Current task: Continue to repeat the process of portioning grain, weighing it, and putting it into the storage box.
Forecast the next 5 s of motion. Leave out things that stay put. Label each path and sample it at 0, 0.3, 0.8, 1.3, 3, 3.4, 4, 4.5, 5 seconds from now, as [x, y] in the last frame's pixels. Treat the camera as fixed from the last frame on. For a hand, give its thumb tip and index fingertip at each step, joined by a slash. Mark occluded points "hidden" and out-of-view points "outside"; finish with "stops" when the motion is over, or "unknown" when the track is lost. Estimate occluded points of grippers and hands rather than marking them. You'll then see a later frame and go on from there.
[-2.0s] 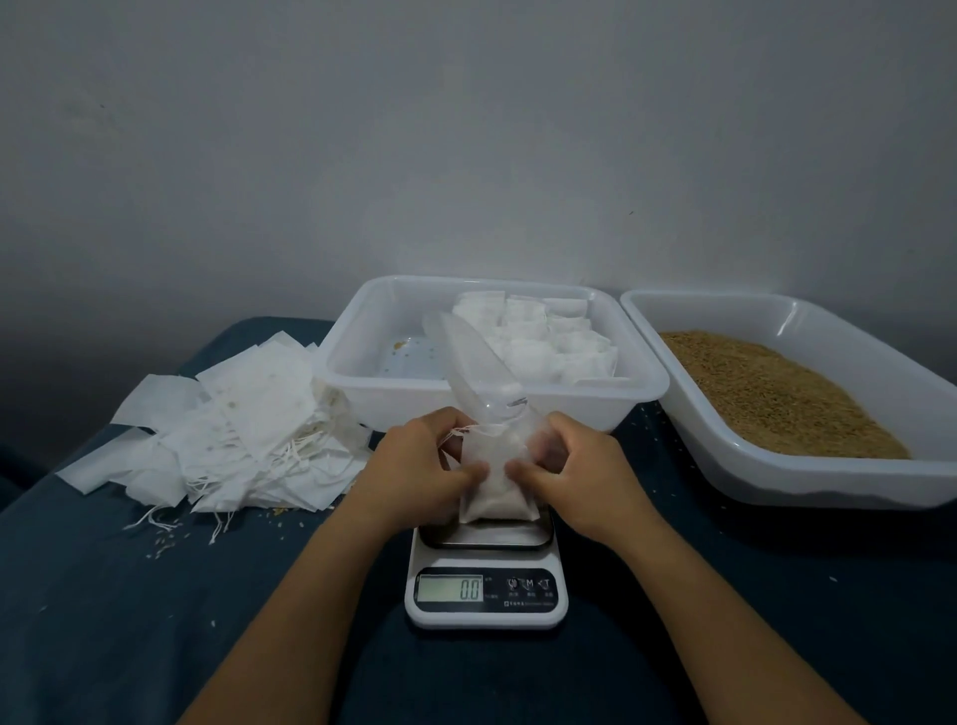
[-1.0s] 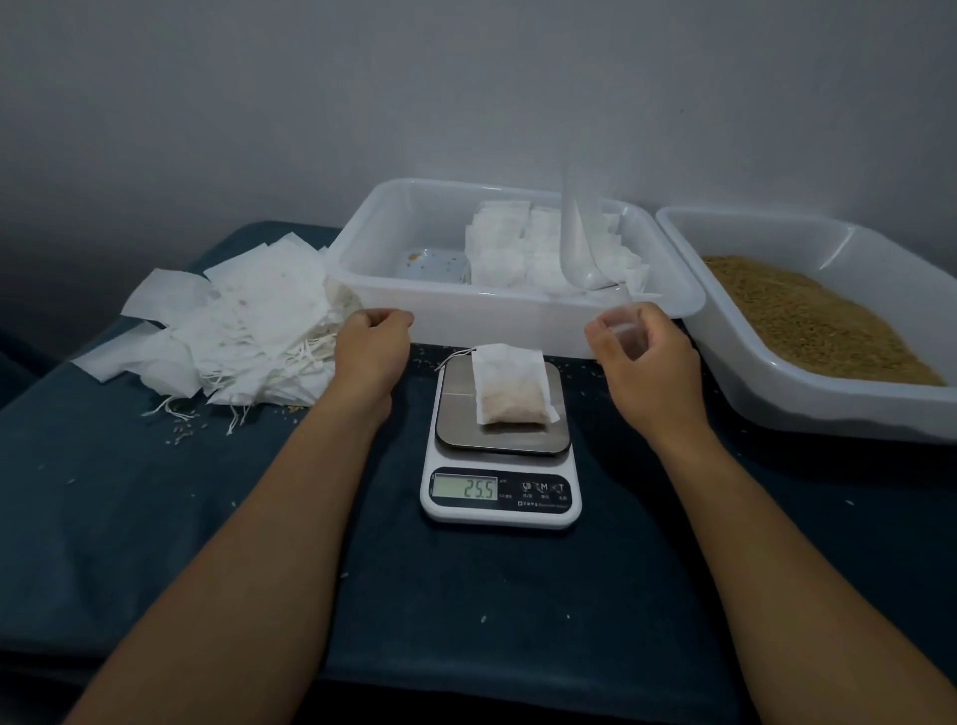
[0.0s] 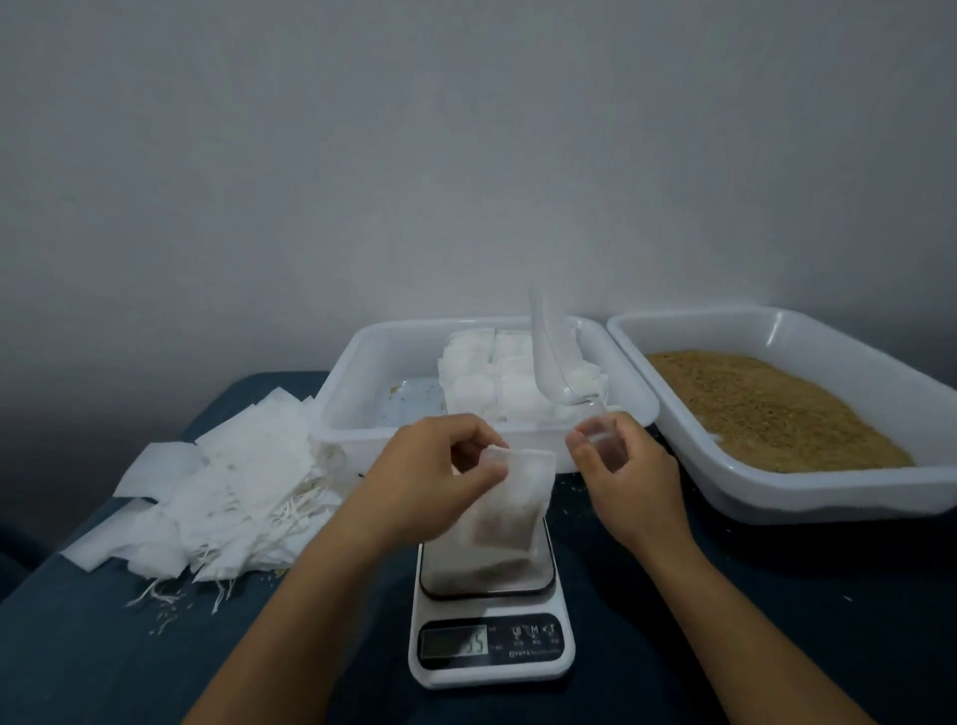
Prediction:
clear plastic scoop: [559, 366] [579, 356] [587, 354] [571, 366] [730, 433] stops
white drawstring sachet: [505, 499] [482, 363] [492, 403] [481, 402] hidden hidden hidden hidden hidden
white drawstring sachet: hidden hidden hidden hidden hidden [277, 519] [385, 459] [501, 494] [491, 470]
left hand: [502, 463]/[504, 461] [483, 320]/[487, 320] [480, 380]/[479, 390] [461, 374]/[452, 357] unknown
right hand: [570, 434]/[578, 440] [585, 425]/[593, 434] [592, 421]/[600, 431] [590, 425]/[600, 412] [277, 514]/[261, 494] [270, 492]/[276, 493] [429, 419]/[420, 439] [517, 461]/[507, 474] [499, 472]/[495, 467]

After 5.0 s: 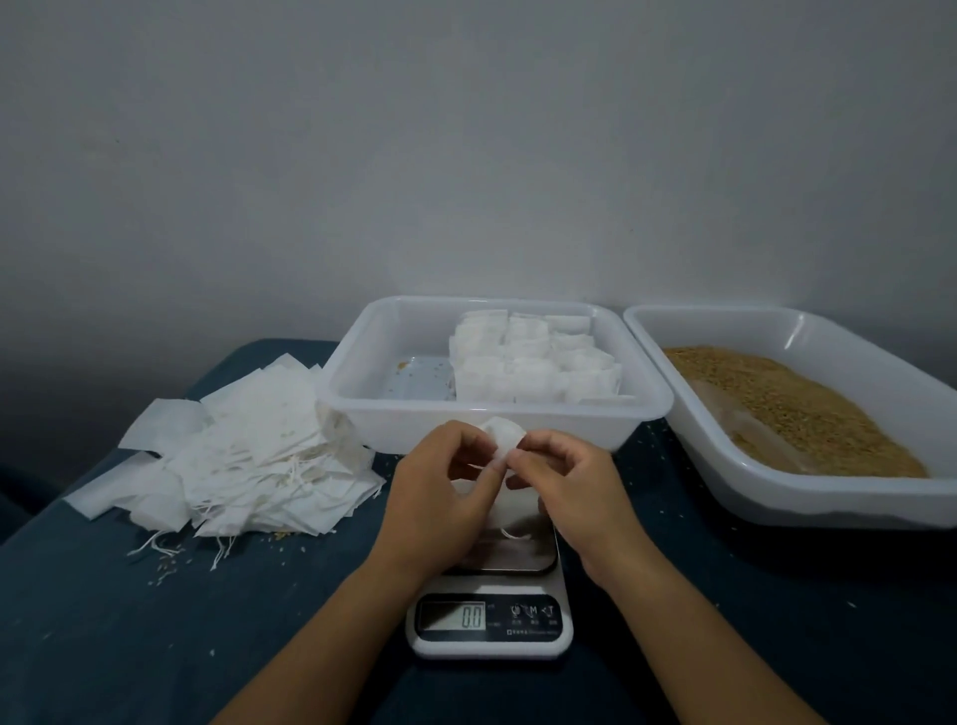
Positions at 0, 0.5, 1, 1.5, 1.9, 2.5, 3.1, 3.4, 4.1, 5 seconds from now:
clear plastic scoop: [748, 426] [748, 426] [748, 426] [748, 426] [748, 426] [748, 426] [735, 417] [730, 414] [749, 406] [728, 349]
white drawstring sachet: [499, 448] [507, 477] [500, 485] [493, 483] [500, 498] [507, 461] [501, 451] [507, 452] [512, 463] [492, 436]
left hand: [502, 459]/[493, 455] [497, 456]/[503, 454] [487, 450]/[491, 446] [479, 452]/[468, 431] [487, 454]/[482, 421] [524, 506]/[542, 471] [526, 487]/[516, 463] [536, 482]/[528, 445] [539, 486]/[536, 449] [531, 461]/[516, 435]
right hand: [508, 451]/[504, 446] [510, 441]/[510, 444] [509, 442]/[505, 454] [487, 496]/[483, 465] [494, 491]/[487, 474] [529, 462]/[521, 474] [624, 352]/[628, 356] [748, 426]/[782, 429] [785, 387]/[832, 396] [747, 354]/[770, 396]

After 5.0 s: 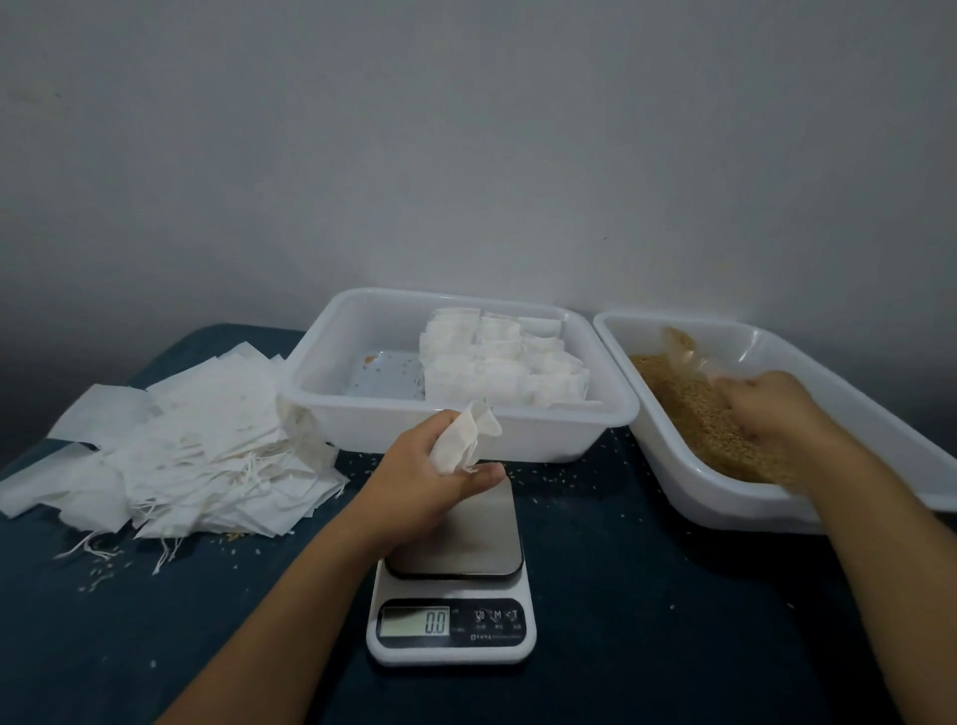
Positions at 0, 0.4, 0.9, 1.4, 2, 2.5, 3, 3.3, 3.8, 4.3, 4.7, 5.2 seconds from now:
clear plastic scoop: [692, 362] [679, 314] [568, 413] [559, 432] [546, 423] [548, 420] [553, 418] [560, 421] [542, 398] [490, 343] [517, 336] [502, 351]
white drawstring sachet: [464, 439] [454, 435] [443, 429] [461, 452] [465, 453] [462, 449] [461, 449] [460, 449] [448, 427] [457, 457] [482, 451] [488, 455]
left hand: [503, 466]/[488, 439] [491, 456]/[488, 426] [483, 450]/[472, 426] [490, 475]/[479, 440] [500, 477]/[488, 446] [496, 472]/[485, 446] [495, 468]/[482, 446] [495, 467]/[482, 446] [487, 444]/[480, 423] [490, 464]/[511, 434] [497, 451]/[506, 433] [482, 437]/[491, 444]
right hand: [708, 366]/[727, 407] [716, 346]/[700, 376] [644, 437]/[626, 420] [632, 432]/[616, 416] [610, 407]/[599, 394] [611, 404]/[601, 390] [623, 402]/[609, 382] [640, 416]/[626, 397] [609, 449]/[606, 442] [490, 455]/[497, 424] [515, 431]/[539, 435] [504, 445]/[532, 449]

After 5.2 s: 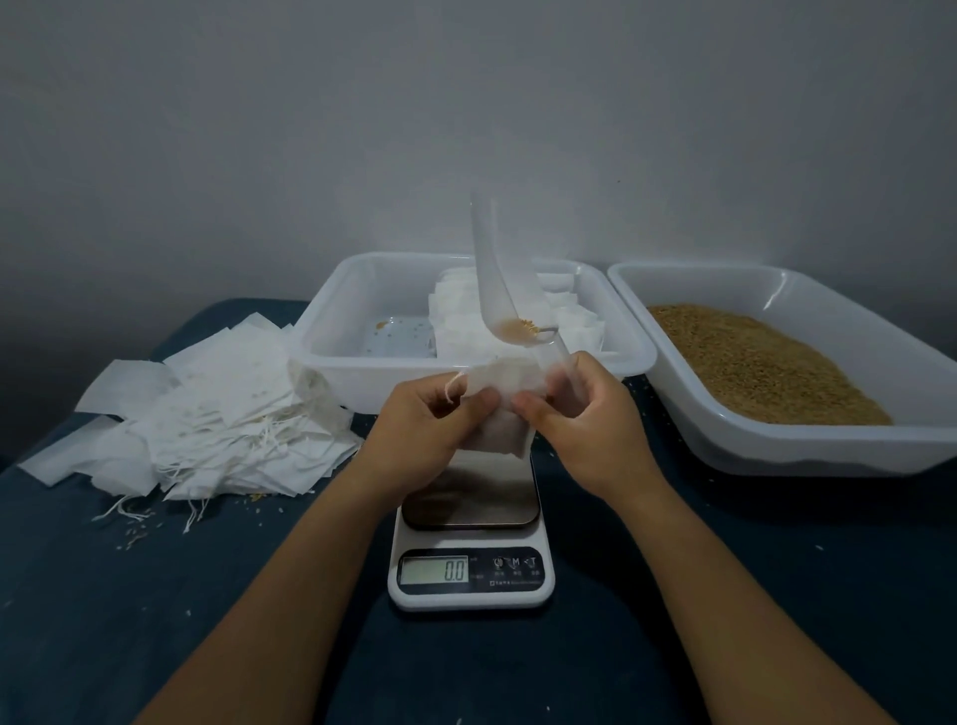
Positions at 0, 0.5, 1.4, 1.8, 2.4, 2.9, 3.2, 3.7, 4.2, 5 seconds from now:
clear plastic scoop: [508, 299] [463, 335] [544, 305] [541, 309] [539, 304] [568, 287] [578, 280] [582, 279] [639, 279] [727, 385]
white drawstring sachet: [499, 407] [479, 451] [477, 456] [477, 456] [480, 456] [457, 309] [476, 325] [467, 343] hidden hidden
left hand: [492, 389]/[502, 396] [472, 438]/[480, 411] [359, 390]/[365, 400] [387, 381]/[391, 398] [463, 416]/[450, 424] [434, 257]/[429, 269] [452, 287]/[454, 297] [442, 331]/[439, 334] [419, 368]/[414, 359] [397, 417]/[400, 427]
right hand: [516, 396]/[545, 400] [490, 429]/[517, 425] [551, 379]/[571, 388] [549, 382]/[569, 390] [552, 381]/[570, 389] [570, 369]/[588, 382] [577, 365]/[597, 374] [581, 363]/[599, 373] [643, 342]/[659, 320] [653, 320]/[680, 334]

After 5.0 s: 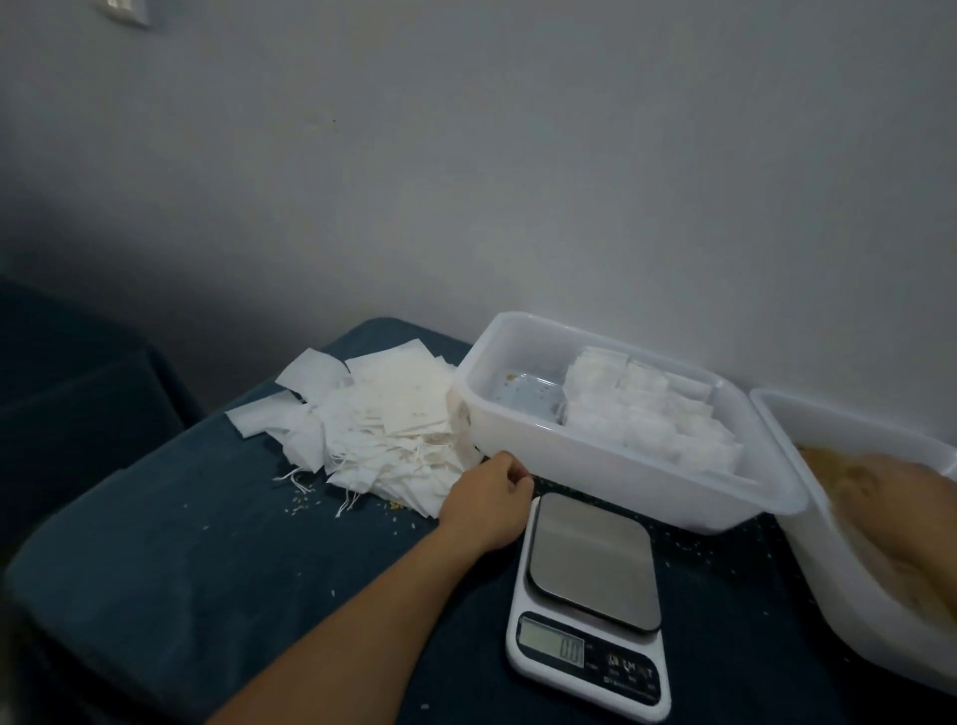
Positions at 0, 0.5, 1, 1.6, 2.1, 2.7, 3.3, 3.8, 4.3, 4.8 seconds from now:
white drawstring sachet: hidden [403, 418] [401, 424] [638, 488] [646, 551] [630, 546] [634, 561] [629, 549] [611, 504] [643, 550]
right hand: [815, 467]/[830, 485] [416, 419]/[408, 402] [429, 409]/[429, 412] [674, 487]/[677, 500] [651, 504]/[632, 509] [647, 502]/[648, 514] [641, 509]/[647, 522] [637, 507]/[639, 516] [641, 514]/[660, 506] [638, 541]/[640, 532]

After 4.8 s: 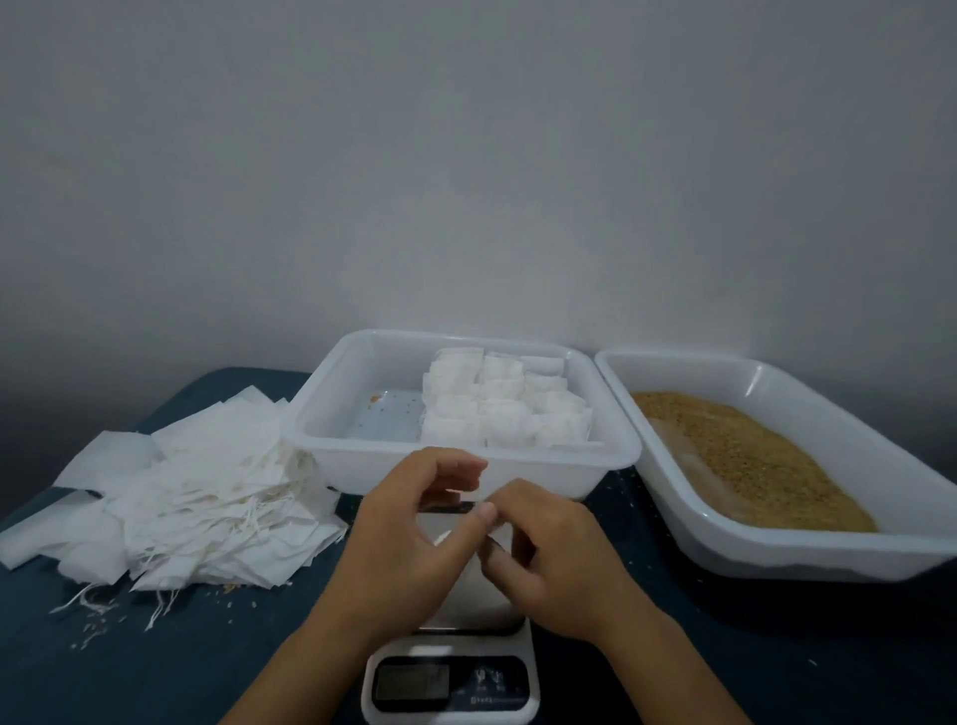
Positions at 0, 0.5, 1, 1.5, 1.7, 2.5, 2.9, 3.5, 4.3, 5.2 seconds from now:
clear plastic scoop: [698, 469] [698, 469] [698, 469] [687, 454] [687, 452] [692, 436] [663, 426] [674, 364] [558, 468] [547, 479]
white drawstring sachet: [478, 553] [499, 530] [479, 522] [477, 492] [472, 489] [473, 499] [476, 498] [456, 483] [452, 486] [470, 509]
left hand: [494, 508]/[485, 460] [516, 576]/[538, 540] [504, 558]/[500, 537] [505, 522]/[490, 507] [503, 515]/[481, 507] [502, 525]/[480, 513] [507, 524]/[479, 521] [487, 505]/[468, 498] [473, 501]/[456, 492] [491, 530]/[479, 508]
right hand: [479, 543]/[478, 534] [513, 542]/[516, 539] [520, 509]/[530, 519] [696, 476]/[710, 458] [709, 487]/[724, 501] [710, 438]/[731, 435] [667, 436]/[677, 430] [693, 405]/[689, 415] [645, 494]/[623, 457] [624, 475]/[608, 448]

